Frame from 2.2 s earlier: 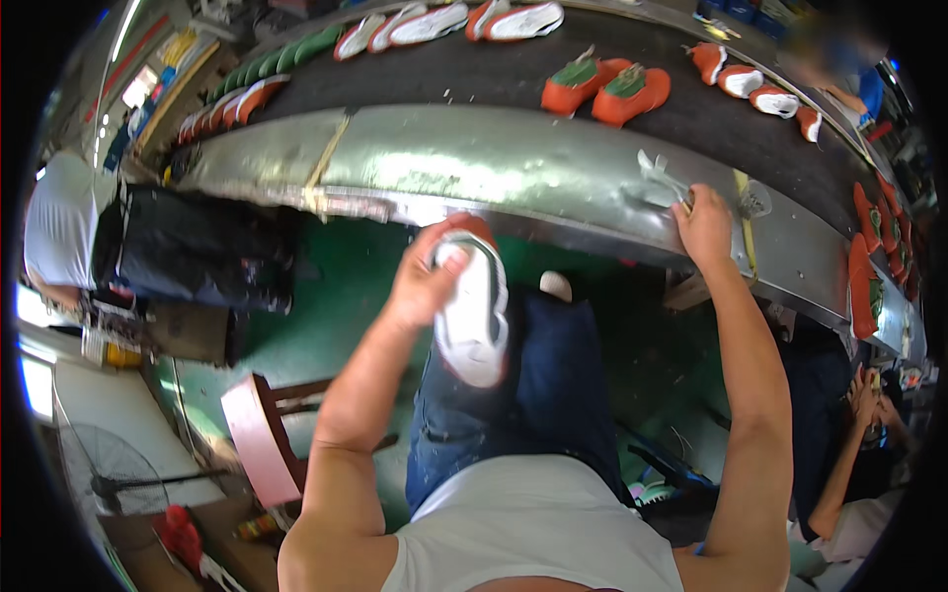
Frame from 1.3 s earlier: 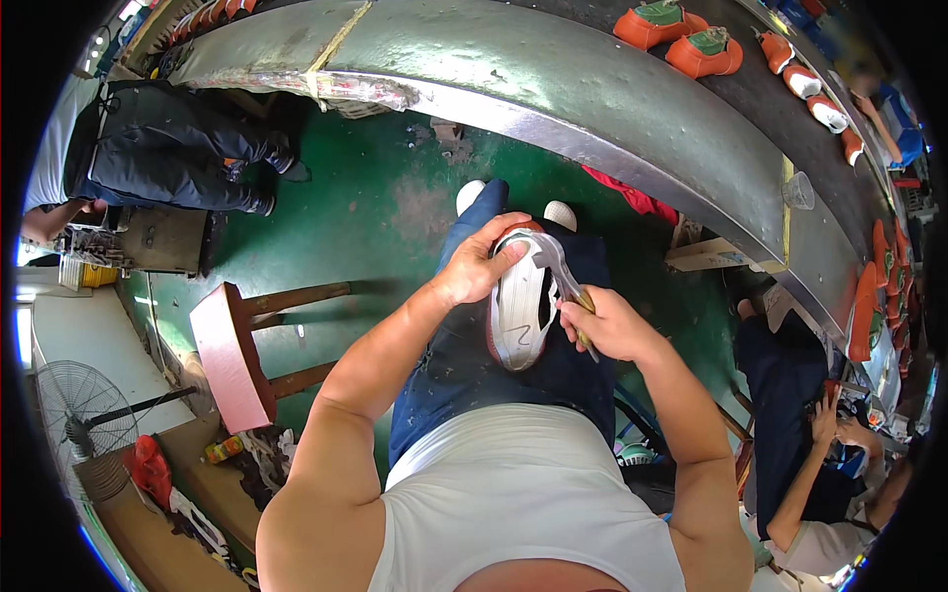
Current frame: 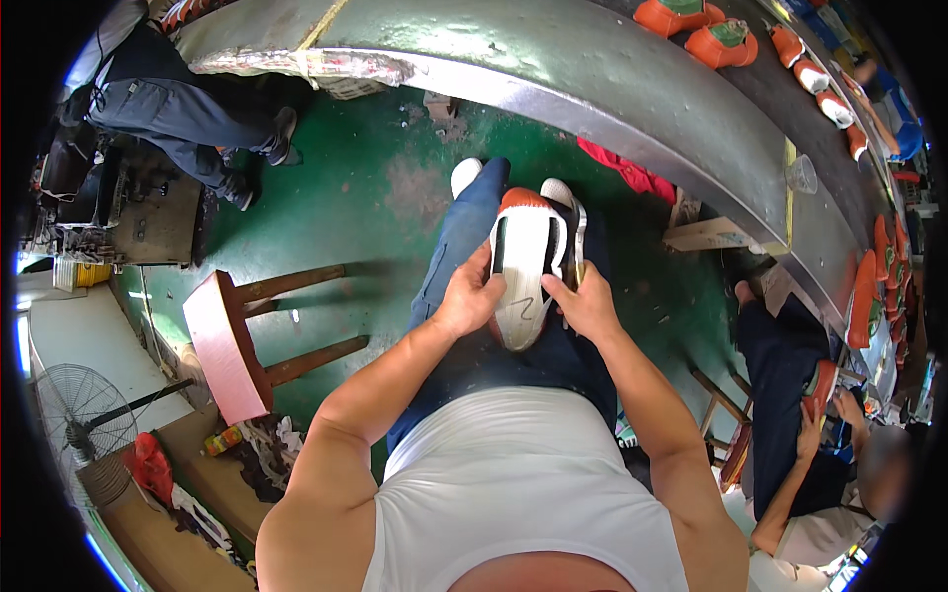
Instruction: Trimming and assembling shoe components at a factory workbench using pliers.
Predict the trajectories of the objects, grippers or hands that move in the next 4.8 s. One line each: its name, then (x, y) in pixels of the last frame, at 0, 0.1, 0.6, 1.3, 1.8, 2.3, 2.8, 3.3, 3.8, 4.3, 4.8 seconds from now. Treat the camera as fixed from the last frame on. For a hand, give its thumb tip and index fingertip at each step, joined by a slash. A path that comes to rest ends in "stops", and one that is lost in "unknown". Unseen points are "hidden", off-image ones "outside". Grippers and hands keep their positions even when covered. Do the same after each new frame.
orange shoe with white insole marked 2: (524, 266) (528, 268) (550, 270) (550, 261) (550, 263) (555, 266) (565, 238) (547, 286) stops
metal lasting pliers: (578, 252) (573, 257) (583, 307) (571, 260) (578, 239) (573, 278) (627, 294) (584, 296) (559, 296) (603, 309) (601, 309)
left hand: (504, 278)/(508, 237) (507, 294)/(505, 238) (522, 312)/(513, 248) (525, 248)/(523, 225) (543, 270)/(552, 233) (536, 306)/(515, 242) (595, 200)/(581, 167) (524, 251)/(536, 256) (537, 252)/(535, 244) (558, 258)/(548, 251) (565, 268)/(547, 260)
right hand: (547, 276)/(565, 273) (546, 291)/(557, 284) (597, 332)/(601, 320) (579, 286)/(591, 269) (579, 251)/(589, 254) (576, 299)/(583, 303) (613, 314)/(608, 306) (593, 318)/(594, 287) (557, 325)/(563, 319) (606, 326)/(593, 332) (608, 345)/(612, 341)

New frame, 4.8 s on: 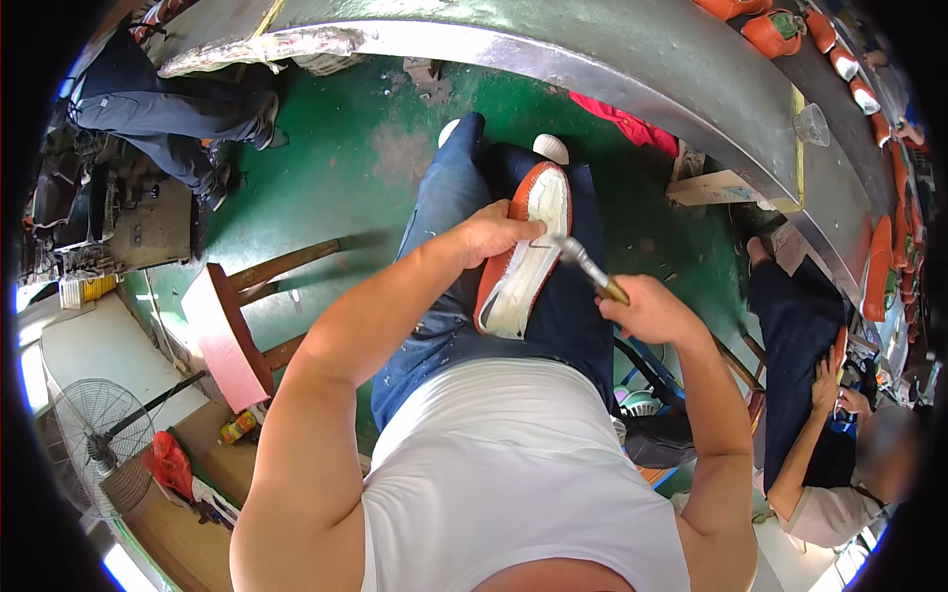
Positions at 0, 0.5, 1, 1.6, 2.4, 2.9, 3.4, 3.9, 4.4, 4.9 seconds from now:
orange shoe with white insole marked 2: (526, 252) (522, 247) (528, 247) (531, 246) (526, 246) (549, 108) (551, 110) (655, 75) (771, 20) (771, 20)
metal lasting pliers: (592, 271) (546, 283) (548, 309) (565, 323) (595, 263) (560, 306) stops
left hand: (549, 228)/(532, 221) (538, 222)/(522, 219) (544, 261)/(521, 211) (521, 301)/(489, 242) (507, 284)/(498, 237) (492, 85)/(581, 104) (494, 97)/(574, 110) (595, 96)/(593, 78) (498, 51)/(522, 44) outside
right hand: (601, 311)/(606, 306) (562, 310)/(567, 294) (576, 336)/(589, 319) (588, 369)/(590, 358) (603, 284)/(588, 302) (579, 333)/(594, 312) (597, 142)/(610, 153) (738, 97)/(668, 63) (706, 38)/(709, 25) (708, 49)/(710, 29)

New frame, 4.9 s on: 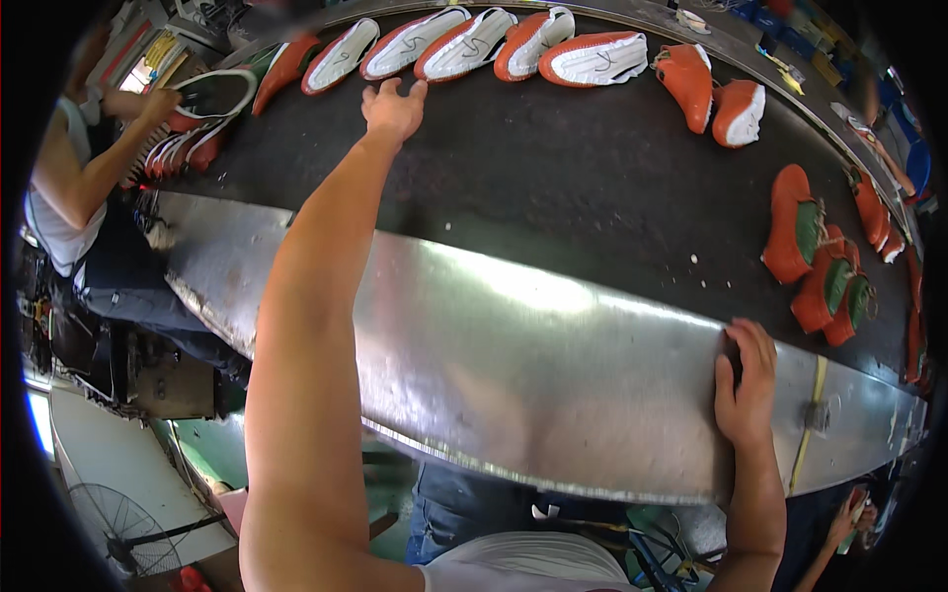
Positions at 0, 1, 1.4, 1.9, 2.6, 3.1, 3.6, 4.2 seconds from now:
metal lasting pliers: (575, 519) (575, 519) (575, 519) (565, 529) (576, 484) (587, 481) (577, 468) (587, 451)
orange shoe with white insole marked 5: (533, 43) (431, 71) (378, 496) (406, 449) (516, 586) (523, 566) (524, 562) (534, 557)
orange shoe with white insole marked 5: (465, 44) (379, 69) (304, 302) (313, 261) stops
left hand: (425, 82)/(396, 81) (400, 92)/(378, 99) (326, 417)/(294, 375) (467, 314)/(442, 260) (514, 549)/(522, 505) (529, 532)/(533, 492) (527, 522)/(534, 492) (545, 524)/(550, 492)
right hand: (728, 362)/(736, 332) (711, 361)/(722, 326) (708, 355)/(727, 329) (574, 589)/(587, 570) (563, 585)/(555, 573) (571, 577)/(560, 568) (567, 553)/(574, 538) (576, 559)/(582, 550)

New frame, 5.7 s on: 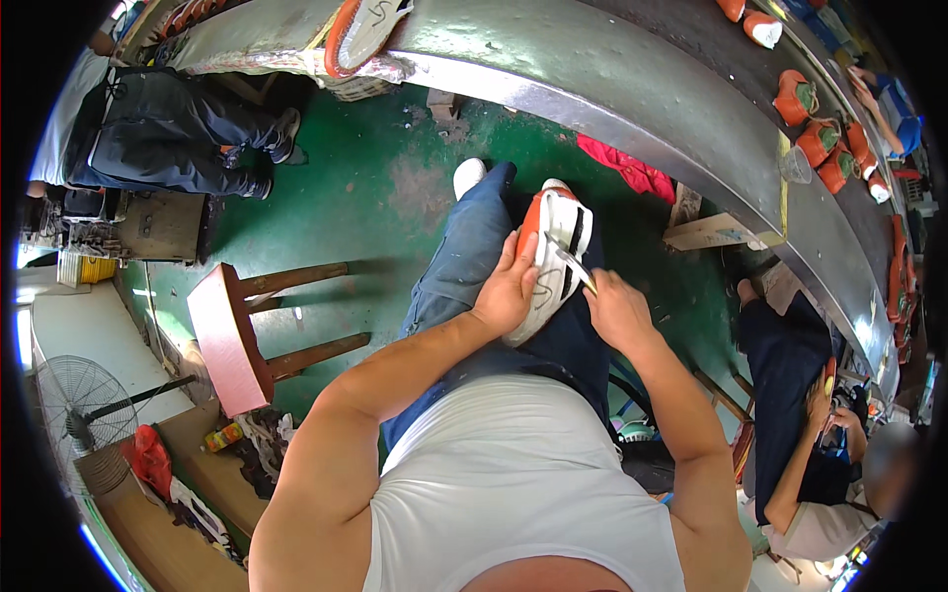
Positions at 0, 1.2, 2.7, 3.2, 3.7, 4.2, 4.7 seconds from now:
metal lasting pliers: (572, 265) (616, 296) (559, 277) (584, 248) (577, 315) (545, 337) (577, 295)
orange shoe with white insole marked 5: (547, 263) (549, 225) (538, 276) (542, 282) (533, 281) (532, 281) (549, 273)
left hand: (532, 267)/(530, 233) (565, 231)/(555, 165) (533, 259)/(521, 227) (541, 272)/(556, 241) (542, 265)/(537, 248) (538, 266)/(531, 246) (541, 311)/(517, 255)
right hand: (590, 291)/(597, 275) (603, 323)/(599, 313) (558, 304)/(561, 301) (586, 261)/(582, 284) (586, 345)/(593, 344) (562, 360)/(568, 344) (581, 342)/(582, 332)

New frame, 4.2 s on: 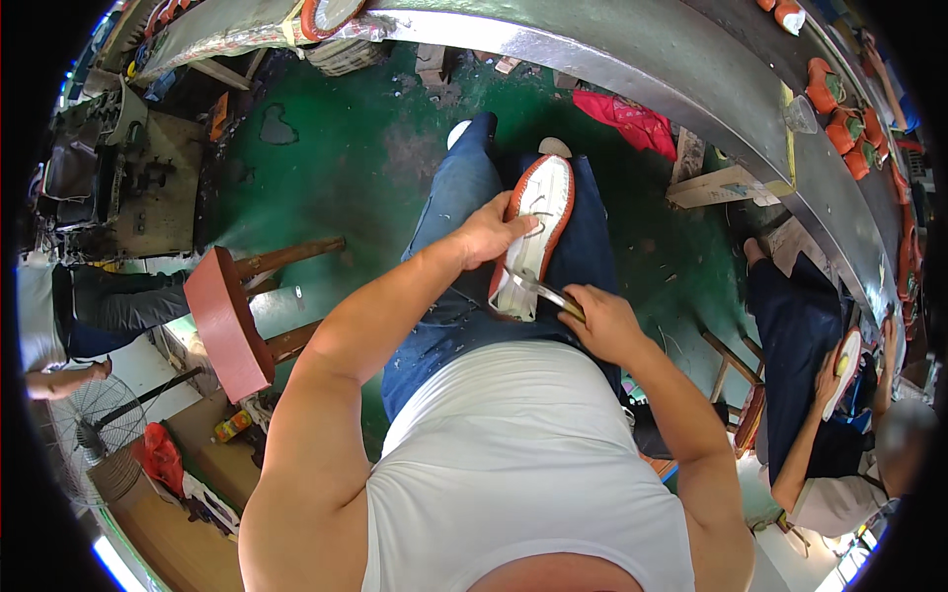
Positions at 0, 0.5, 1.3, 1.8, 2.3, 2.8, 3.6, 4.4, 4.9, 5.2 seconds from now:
metal lasting pliers: (548, 295) (579, 248) (727, 88) stops
orange shoe with white insole marked 5: (532, 237) (548, 228) (527, 221) (536, 235) (564, 224) (547, 219) (531, 182) (533, 7) outside outside
left hand: (537, 219)/(529, 201) (542, 267)/(514, 210) (486, 192)/(552, 206) (499, 203)/(558, 209) (544, 166)/(557, 169) (548, 136)/(554, 166) (496, 182)/(502, 159) (563, 47)/outside outside (432, 179)/(427, 156)
right hand: (568, 318)/(573, 300) (586, 297)/(587, 287) (622, 202)/(634, 158) (532, 299)/(568, 239) (547, 265)/(574, 178) (573, 217)/(554, 198) (564, 198)/(530, 184) (644, 157)/(635, 133) (596, 285)/(596, 284) (596, 261)/(593, 260)

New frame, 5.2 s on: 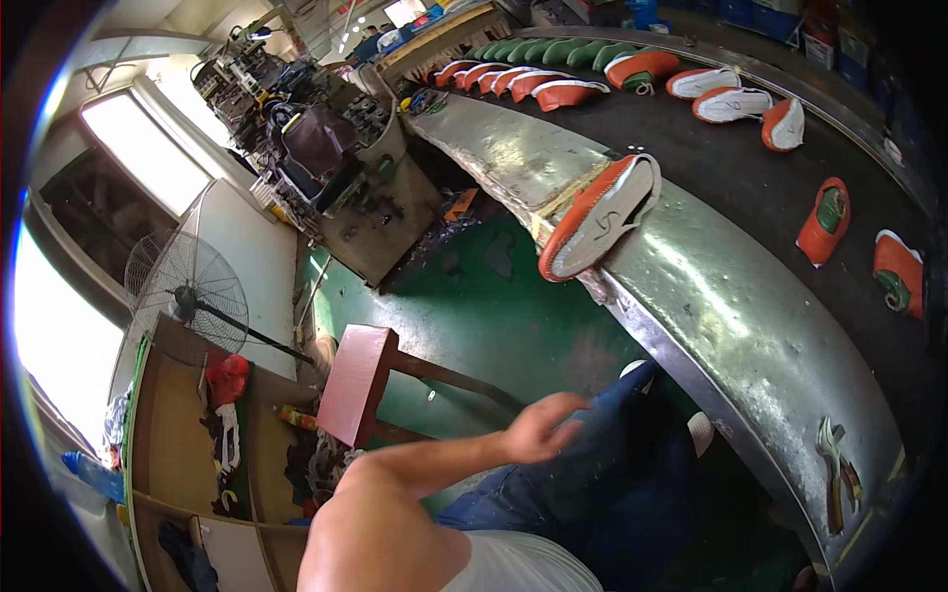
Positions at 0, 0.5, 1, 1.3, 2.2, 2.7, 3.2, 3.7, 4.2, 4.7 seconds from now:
metal lasting pliers: (835, 471) (835, 471) (835, 471) (835, 471) (835, 471) (835, 471) (835, 471) (847, 445) (823, 455) (809, 480)
orange shoe with white insole marked 5: (600, 218) (600, 218) (600, 218) (600, 218) (600, 218) (586, 209) (611, 315) (625, 548) (638, 520) (606, 519)
left hand: (569, 428)/(577, 408) (507, 473)/(499, 468) (562, 407)/(564, 430) (561, 432)/(556, 440) (472, 453)/(476, 436) (575, 259)/(534, 218) (568, 345)/(577, 318) (604, 552)/(642, 527) (680, 553)/(713, 520) (639, 507)/(665, 476)
right hand: (660, 538)/(661, 534) (694, 522)/(685, 522) (716, 544)/(694, 540) (707, 532)/(695, 531) outside outside/(720, 582) (830, 450)/(856, 431) (855, 448)/(874, 432) (841, 447)/(860, 439) (822, 474)/(848, 469)

